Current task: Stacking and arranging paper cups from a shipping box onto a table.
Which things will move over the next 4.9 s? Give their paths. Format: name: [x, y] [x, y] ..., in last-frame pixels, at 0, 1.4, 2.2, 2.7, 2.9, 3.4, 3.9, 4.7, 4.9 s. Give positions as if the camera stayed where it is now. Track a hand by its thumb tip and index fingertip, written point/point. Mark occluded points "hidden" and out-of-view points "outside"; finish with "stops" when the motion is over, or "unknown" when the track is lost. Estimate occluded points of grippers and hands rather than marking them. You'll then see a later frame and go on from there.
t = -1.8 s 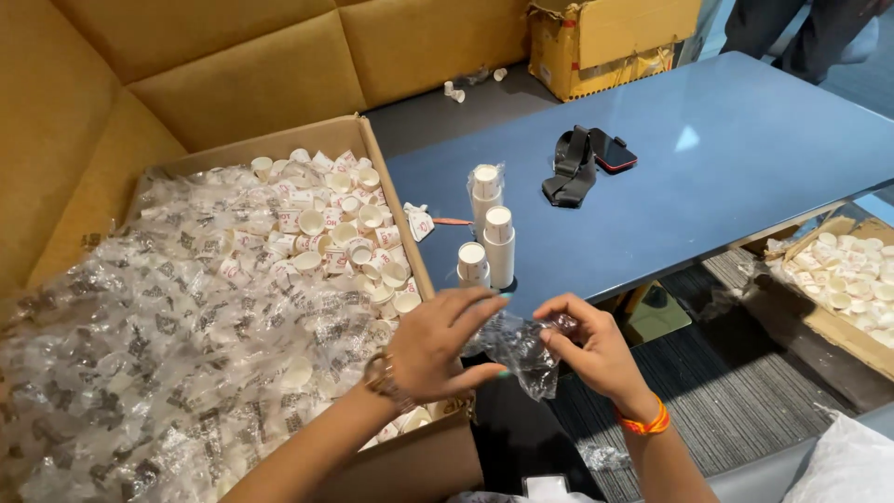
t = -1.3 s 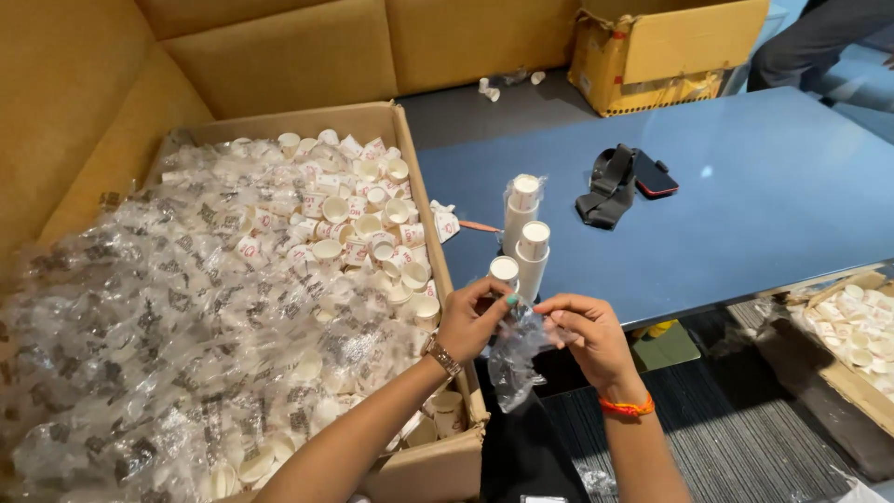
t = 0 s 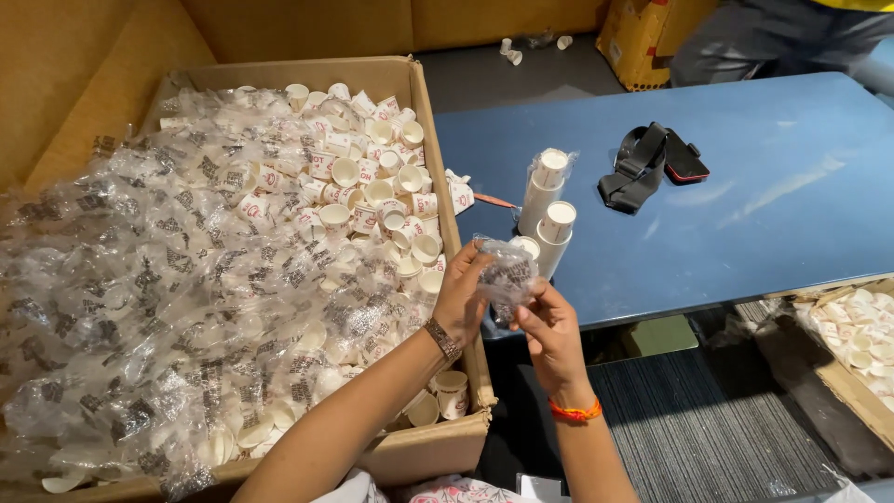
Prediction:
tall stack of paper cups: [524, 251] [524, 251] [524, 251] [523, 295] [530, 301] [555, 295] [532, 294] [522, 298] [522, 298]
tall stack of paper cups: [553, 236] [553, 236] [553, 236] [553, 236] [553, 236] [553, 236] [553, 236] [460, 202] [467, 208]
clear plastic sleeve: [506, 275] [530, 213] [530, 247] [535, 273] [538, 281] [568, 281] [538, 281] [529, 291] [530, 293]
left hand: [490, 253]/[500, 248] [500, 252]/[503, 250] [487, 280]/[490, 269] [494, 302]/[495, 299] [496, 307]/[497, 307] [504, 314]/[504, 304] [513, 320]/[507, 270] [520, 334]/[524, 282] [521, 332]/[524, 280]
right hand: [525, 311]/[519, 296] [553, 248]/[546, 260] [541, 277]/[541, 280] [542, 298]/[539, 298] [547, 311]/[546, 308] [546, 321]/[549, 312] [536, 313]/[538, 313] [455, 233]/[450, 188] [470, 240]/[458, 198]

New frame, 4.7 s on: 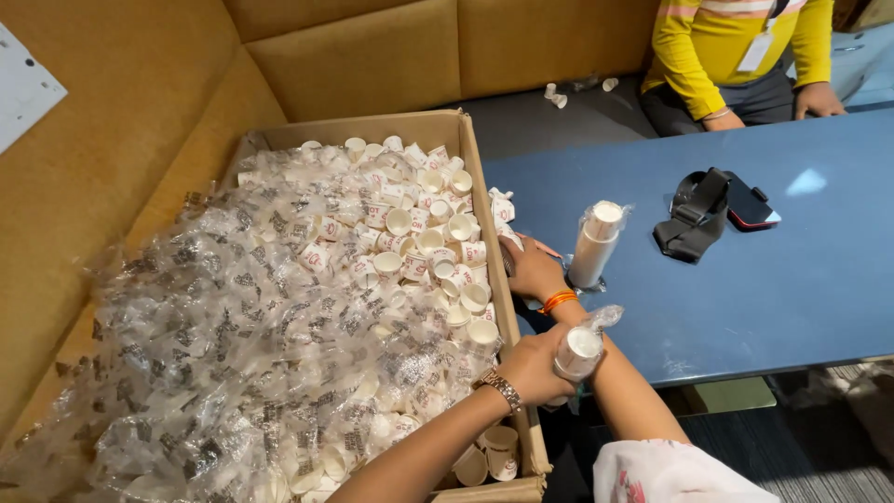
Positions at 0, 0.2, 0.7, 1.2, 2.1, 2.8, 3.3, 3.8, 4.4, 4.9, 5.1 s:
tall stack of paper cups: [577, 355] [578, 355] [576, 347] [590, 350] [622, 430] [613, 452] [577, 478] [608, 454] [611, 480] [610, 448] [636, 379]
tall stack of paper cups: [508, 249] [516, 256] [642, 310] [645, 324] stops
clear plastic sleeve: [583, 345] [584, 347] [582, 338] [596, 343] [632, 460] [617, 472] [577, 477] [611, 447] [611, 479] [610, 447] [636, 378]
left hand: [574, 390]/[576, 334] [575, 389]/[577, 332] [570, 379]/[566, 333] [567, 365]/[578, 326] [594, 377]/[587, 355] [591, 371]/[585, 363] [604, 390]/[597, 383] [616, 427]/[612, 414] [613, 392]/[608, 383] [588, 359]/[582, 367] [574, 342]/[568, 326]
right hand: [503, 280]/[498, 235] [519, 288]/[507, 247] [617, 330]/[669, 298] [588, 379]/[603, 353] [585, 387]/[629, 376] [631, 406]/[628, 395] [623, 408]/[626, 407] [630, 413]/[632, 415] [613, 418]/[639, 378] [585, 416]/[617, 384] [570, 372]/[590, 348]

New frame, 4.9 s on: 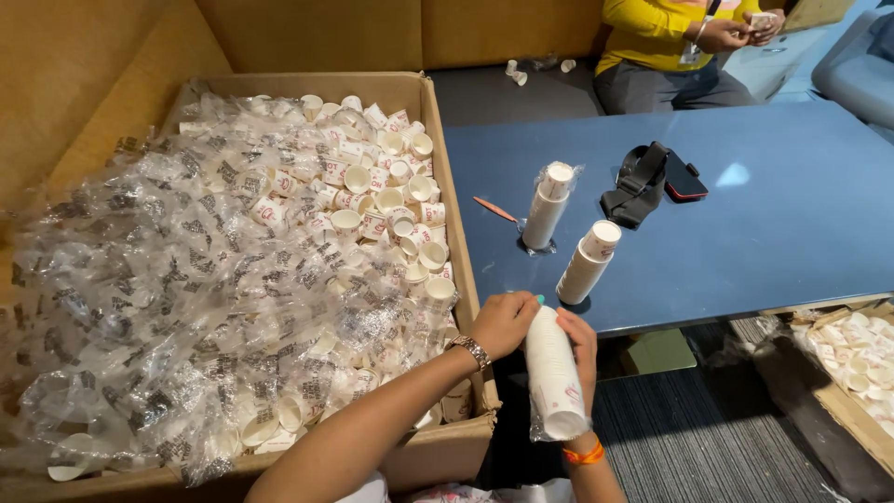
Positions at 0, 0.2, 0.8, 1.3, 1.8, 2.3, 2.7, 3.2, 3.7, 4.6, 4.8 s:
tall stack of paper cups: [555, 373] [579, 314] [511, 222] stops
tall stack of paper cups: [588, 261] [588, 261] [588, 261] [588, 261] [588, 261] [574, 266] [574, 268] [569, 266] [560, 272] [574, 278] [574, 278]
clear plastic sleeve: [555, 373] [579, 314] [511, 222] stops
clear plastic sleeve: hidden hidden hidden hidden [419, 360] [419, 360] [419, 360] [419, 360] [420, 336] [558, 370] [574, 372]
left hand: [538, 299]/[532, 308] [524, 285]/[520, 272] [416, 308]/[418, 297] [447, 327]/[430, 271] [432, 317]/[439, 298] [437, 319]/[439, 309] [432, 319]/[441, 294] [431, 321]/[441, 303] [417, 306]/[416, 299] [539, 315]/[538, 320] [545, 320]/[548, 313]
right hand: [534, 346]/[562, 315] [521, 313]/[539, 290] [497, 258]/[519, 242] [509, 264]/[530, 237] [553, 295]/[603, 287] [544, 293]/[577, 273] [542, 297]/[573, 277] [539, 297]/[572, 277] [532, 306]/[568, 284] [583, 329]/[574, 330] [591, 327]/[582, 327]

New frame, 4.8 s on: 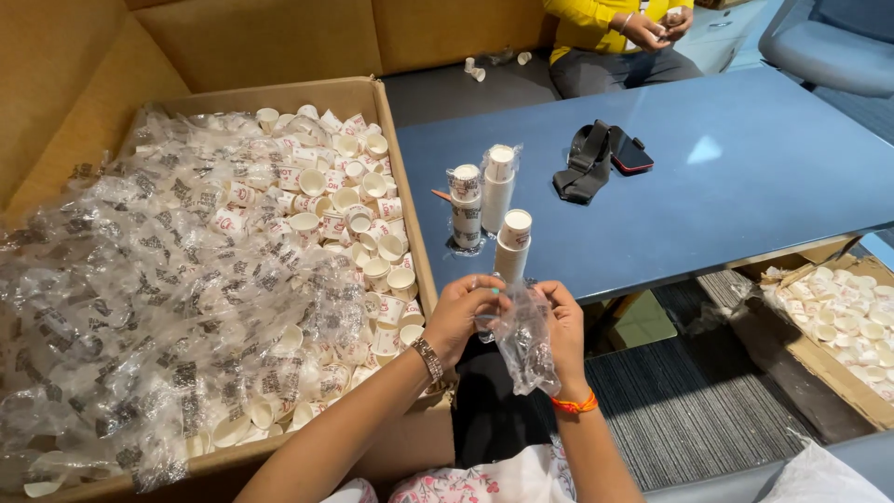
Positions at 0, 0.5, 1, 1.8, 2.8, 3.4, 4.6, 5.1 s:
tall stack of paper cups: [511, 249] [511, 249] [510, 251] [549, 348] [544, 338] [530, 317] [499, 210] [499, 210]
clear plastic sleeve: [524, 340] [557, 179] [513, 248] [554, 358] [545, 346] [530, 320] [499, 210] [499, 210]
left hand: [494, 294]/[498, 288] [495, 203]/[505, 220] [482, 262]/[477, 263] [540, 253]/[536, 275] [548, 271]/[545, 272] [535, 250]/[530, 270] [380, 295]/[385, 283] [369, 273]/[356, 265]
right hand: [533, 294]/[525, 296] [543, 203]/[536, 204] [525, 282]/[521, 272] [564, 275]/[569, 272] [551, 285]/[564, 268] [523, 304]/[536, 264] [379, 246]/[370, 233] [379, 239]/[368, 226]

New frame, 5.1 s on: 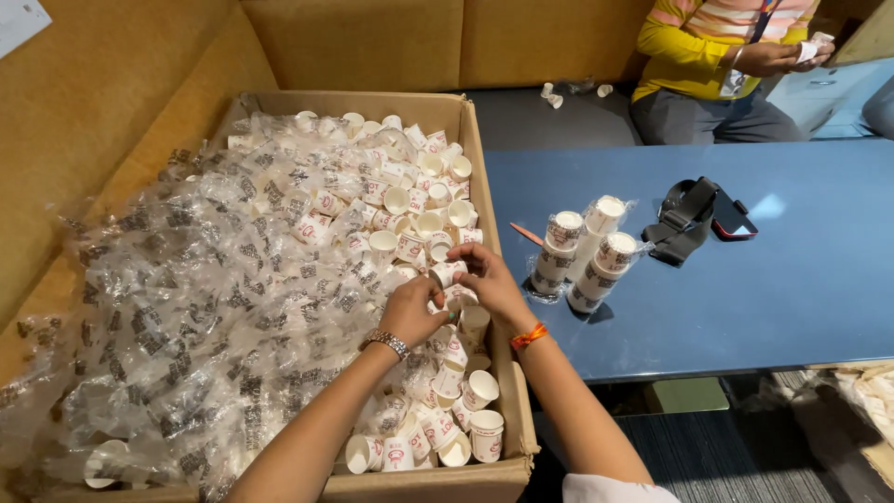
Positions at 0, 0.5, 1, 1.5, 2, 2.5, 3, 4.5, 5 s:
short stack of paper cups: [446, 275] [434, 294] [431, 305] [435, 299] [424, 292] [420, 282] [410, 271] [410, 282] [398, 280]
left hand: [446, 312]/[435, 302] [438, 308]/[422, 262] [446, 316]/[430, 292] [444, 322]/[428, 279] [442, 296]/[428, 284] [437, 293]/[414, 261] [429, 276]/[401, 254] [425, 291]/[408, 269] [422, 286]/[400, 266]
right hand: [460, 277]/[451, 261] [450, 286]/[440, 276] [457, 305]/[454, 299] [454, 293]/[447, 276] [436, 255]/[435, 226] [435, 279]/[423, 246] [444, 274]/[420, 241] [435, 309]/[426, 298] [426, 276]/[434, 264]

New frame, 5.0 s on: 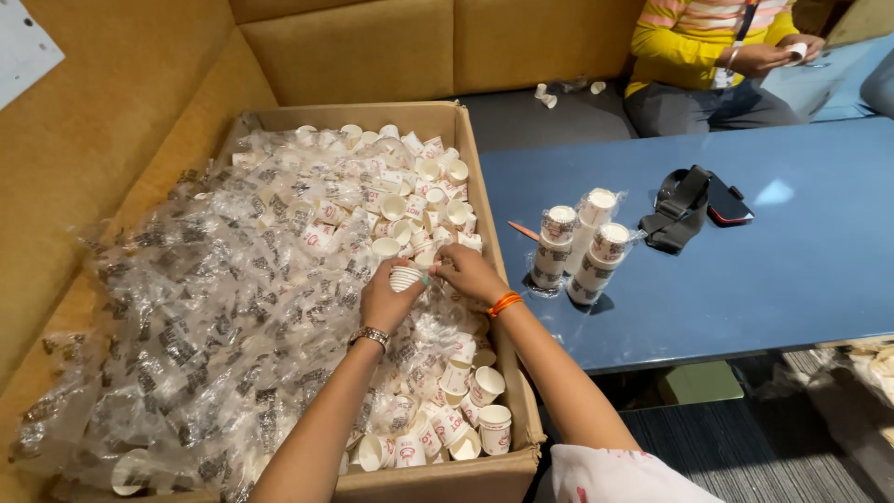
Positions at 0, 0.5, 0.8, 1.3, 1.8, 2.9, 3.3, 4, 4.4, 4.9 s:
short stack of paper cups: [404, 279] [418, 276] [412, 279] [418, 288] [434, 268] [432, 287] [435, 289] [425, 291] [435, 289] [429, 294]
left hand: [428, 285]/[406, 267] [437, 287]/[406, 242] [432, 281]/[409, 264] [410, 261]/[405, 263] [398, 276]/[396, 262] [380, 300]/[376, 266] [392, 291]/[373, 275] [393, 277]/[389, 280] [406, 285]/[401, 294] [416, 288]/[417, 292]
right hand: [432, 275]/[439, 263] [435, 266]/[435, 267] [443, 254]/[445, 251] [428, 301]/[420, 260] [436, 298]/[429, 238] [433, 316]/[422, 266] [434, 320]/[423, 269] [432, 324]/[415, 254] [434, 320]/[417, 271] [439, 327]/[411, 263]

